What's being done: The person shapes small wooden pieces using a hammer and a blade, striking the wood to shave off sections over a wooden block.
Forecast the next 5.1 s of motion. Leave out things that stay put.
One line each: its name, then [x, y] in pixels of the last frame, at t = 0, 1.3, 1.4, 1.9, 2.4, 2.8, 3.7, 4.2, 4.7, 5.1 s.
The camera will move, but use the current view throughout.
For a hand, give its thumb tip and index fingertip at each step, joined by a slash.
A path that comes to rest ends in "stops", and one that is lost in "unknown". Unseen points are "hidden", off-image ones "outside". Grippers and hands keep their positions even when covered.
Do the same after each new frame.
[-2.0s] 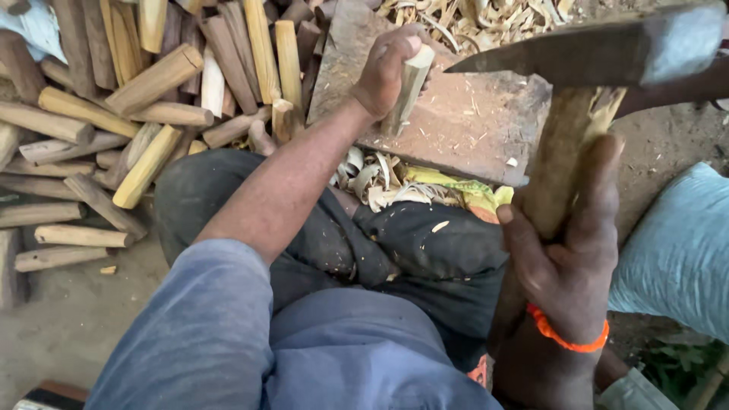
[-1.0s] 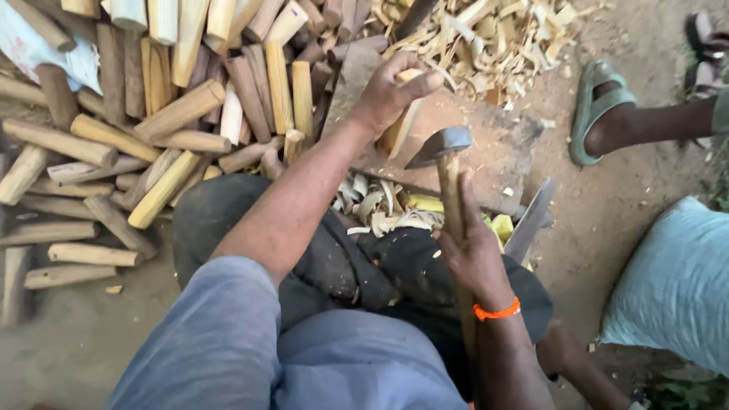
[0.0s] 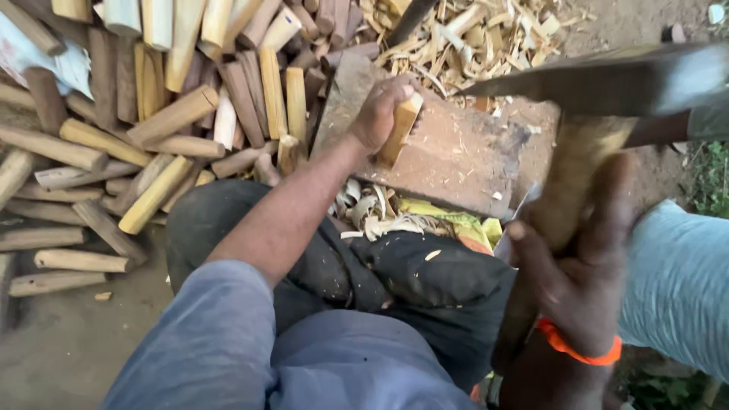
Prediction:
adze with metal head and wooden handle: [581, 159] [481, 160] [477, 161] [455, 174] [450, 178] [475, 161] [440, 184] [457, 160] [464, 156] [590, 160]
right hand: [508, 226]/[597, 157] [470, 226]/[524, 153] [456, 223]/[498, 150] [446, 227]/[479, 165] [435, 227]/[467, 160] [446, 235]/[477, 167] [431, 238]/[455, 178] [451, 221]/[491, 154] [452, 213]/[505, 142] [509, 231]/[618, 157]

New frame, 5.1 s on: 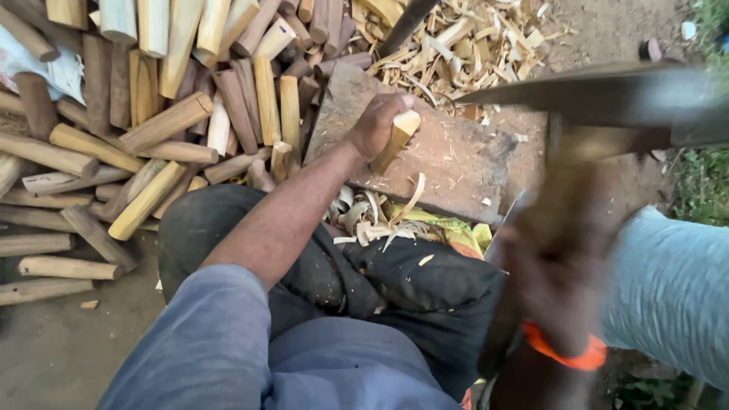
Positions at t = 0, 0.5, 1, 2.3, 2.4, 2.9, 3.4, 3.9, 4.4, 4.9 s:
adze with metal head and wooden handle: [575, 171] [537, 160] [563, 157] [459, 159] [525, 153] [499, 156] [483, 161] [433, 188] [457, 171] [473, 152]
short faceted wooden peg: [395, 142] [394, 141] [393, 139] [392, 132] [393, 132] [392, 129] [391, 131] [382, 114] [390, 132] [389, 136]
left hand: [408, 102]/[417, 120] [404, 102]/[416, 118] [401, 96]/[411, 114] [393, 84]/[408, 102] [395, 84]/[408, 101] [395, 79]/[409, 99] [394, 81]/[410, 99] [379, 65]/[398, 79] [406, 87]/[413, 100] [404, 95]/[414, 112]
right hand: [502, 236]/[600, 168] [469, 228]/[526, 164] [491, 229]/[567, 166] [444, 225]/[479, 157] [470, 226]/[525, 159] [465, 228]/[520, 162] [453, 231]/[499, 165] [422, 238]/[446, 180] [441, 232]/[472, 169] [454, 216]/[494, 146]

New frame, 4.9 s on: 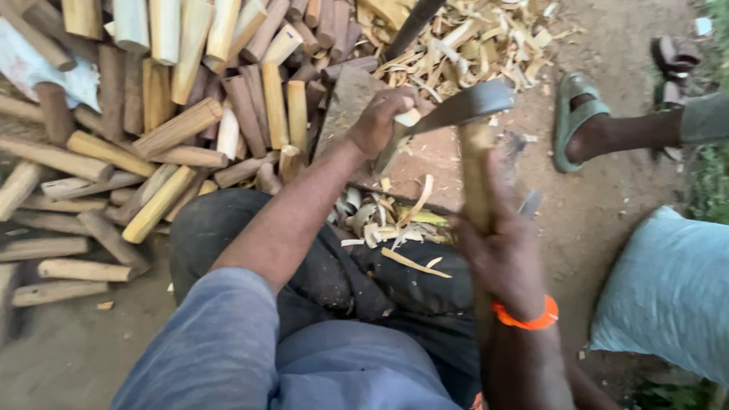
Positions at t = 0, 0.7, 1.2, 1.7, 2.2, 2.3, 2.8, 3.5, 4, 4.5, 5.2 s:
adze with metal head and wooden handle: [477, 157] [579, 160] [585, 166] [561, 164] [525, 163] [454, 166] [430, 167] [437, 170] [437, 180] [551, 135] [446, 160]
short faceted wooden peg: [394, 141] [395, 141] [395, 136] [394, 139] [396, 128] [396, 132] [397, 124] [391, 122] [383, 120] [390, 131] [387, 133]
left hand: [408, 100]/[418, 117] [405, 101]/[415, 117] [405, 99]/[415, 117] [402, 97]/[412, 114] [399, 90]/[411, 106] [402, 90]/[410, 107] [401, 87]/[411, 101] [392, 80]/[400, 92] [390, 63]/[402, 81] [398, 87]/[406, 103] [400, 93]/[407, 105]
right hand: [459, 221]/[499, 151] [504, 229]/[594, 163] [503, 235]/[602, 171] [490, 230]/[565, 165] [474, 228]/[533, 166] [447, 225]/[475, 165] [432, 228]/[459, 165] [426, 235]/[449, 173] [423, 231]/[450, 170] [488, 207]/[558, 133] [440, 214]/[472, 140]

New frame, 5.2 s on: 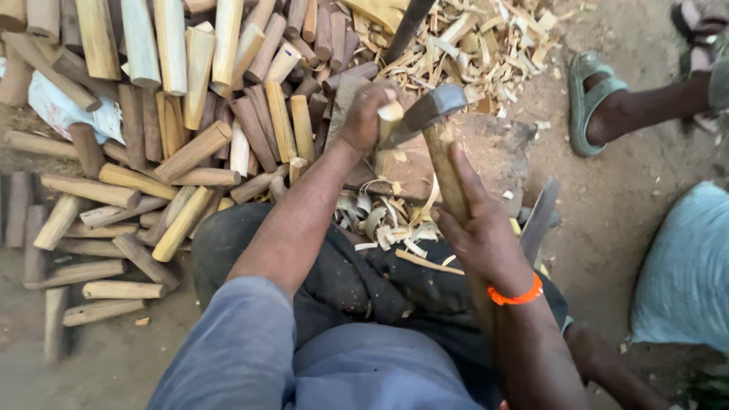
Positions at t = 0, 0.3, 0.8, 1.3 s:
adze with metal head and wooden handle: [442, 157] [546, 122] [497, 148] [481, 152]
left hand: [394, 94]/[405, 104] [390, 90]/[401, 102] [386, 84]/[399, 97] [381, 79]/[396, 89]
right hand: [443, 211]/[465, 135] [490, 208]/[551, 126] [465, 217]/[507, 147] [453, 220]/[493, 151]

